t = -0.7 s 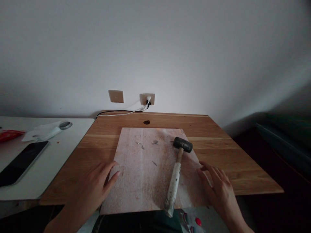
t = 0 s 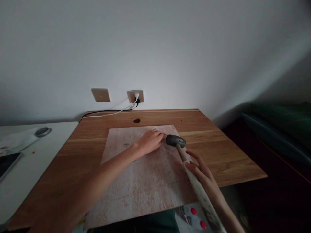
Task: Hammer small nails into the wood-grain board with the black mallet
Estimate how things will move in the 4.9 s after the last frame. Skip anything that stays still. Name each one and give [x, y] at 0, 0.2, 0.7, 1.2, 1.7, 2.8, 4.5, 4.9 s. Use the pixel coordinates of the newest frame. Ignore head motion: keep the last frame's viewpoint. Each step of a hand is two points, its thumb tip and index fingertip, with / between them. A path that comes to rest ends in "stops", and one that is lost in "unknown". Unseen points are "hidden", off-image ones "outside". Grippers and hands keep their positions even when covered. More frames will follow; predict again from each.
black mallet with pale handle: [191, 172] [201, 172] [200, 177] [199, 176] [202, 168] [191, 144] [189, 159] [189, 160]
left hand: [162, 142]/[162, 140] [166, 142]/[165, 141] [168, 133]/[167, 131] [169, 133]/[167, 132] [169, 133]/[167, 131] [170, 132]/[169, 129] [162, 133]/[160, 131] [161, 132]/[160, 130]
right hand: [184, 161]/[183, 153] [199, 162]/[190, 162] [196, 164]/[189, 156] [194, 163]/[188, 154] [194, 151]/[186, 151] [179, 144]/[185, 131] [179, 157]/[184, 146] [179, 157]/[183, 146]

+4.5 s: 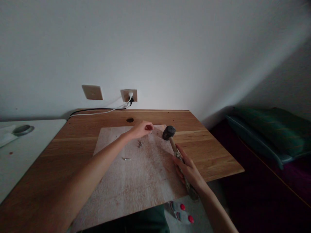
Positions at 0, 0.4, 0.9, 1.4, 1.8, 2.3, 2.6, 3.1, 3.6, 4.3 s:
black mallet with pale handle: [179, 158] [179, 158] [179, 158] [179, 157] [168, 152] [172, 160] [174, 165] stops
left hand: [154, 133]/[153, 131] [154, 132]/[152, 130] [154, 133]/[152, 132] [155, 134]/[153, 132] [155, 132]/[154, 128] [150, 137]/[149, 134] [146, 145]/[145, 142] [147, 133]/[145, 132] stops
right hand: [169, 156]/[175, 145] [170, 156]/[174, 146] [170, 156]/[175, 145] [170, 156]/[175, 145] [159, 150]/[163, 138] unknown

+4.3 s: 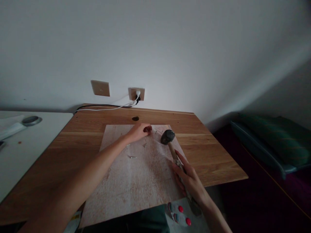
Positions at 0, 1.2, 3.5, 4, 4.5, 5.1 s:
black mallet with pale handle: [179, 166] [173, 163] [168, 165] [168, 165] [167, 163] [166, 161]
left hand: [153, 133]/[151, 131] [150, 136]/[148, 134] [150, 143]/[146, 142] [141, 131]/[140, 129] stops
right hand: [170, 160]/[172, 152] [166, 160]/[168, 150] [159, 160]/[162, 150] [158, 160]/[161, 150] unknown

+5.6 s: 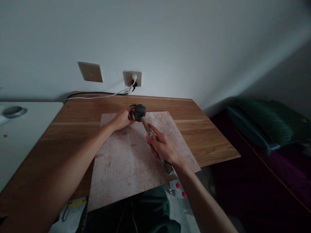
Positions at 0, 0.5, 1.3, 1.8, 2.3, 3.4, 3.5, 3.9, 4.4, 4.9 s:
black mallet with pale handle: [152, 137] [162, 147] [162, 150] [162, 149] hidden [155, 145] [157, 148] [159, 149] [159, 149] [155, 142]
left hand: [140, 119]/[138, 115] [127, 127]/[132, 126] [123, 127]/[130, 128] [134, 121]/[132, 120] [135, 120]/[132, 121] [128, 126]/[132, 122] [126, 130]/[134, 129] [127, 126]/[130, 127] [129, 121]/[127, 120] [130, 121]/[129, 119]
right hand: [145, 137]/[145, 123] [152, 145]/[154, 132] [155, 150]/[157, 137] [155, 149]/[158, 137] unknown

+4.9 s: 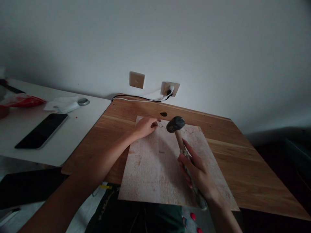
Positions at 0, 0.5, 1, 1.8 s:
black mallet with pale handle: [185, 155] [174, 148] [188, 166] [187, 166]
small metal nail: [162, 153] [162, 153] [157, 140] [151, 124]
left hand: [160, 127]/[159, 124] [159, 125]/[158, 122] [162, 154]/[164, 158] [153, 127]/[152, 126]
right hand: [178, 152]/[181, 141] [165, 147]/[169, 135] [180, 162]/[182, 151] [180, 161]/[182, 151]

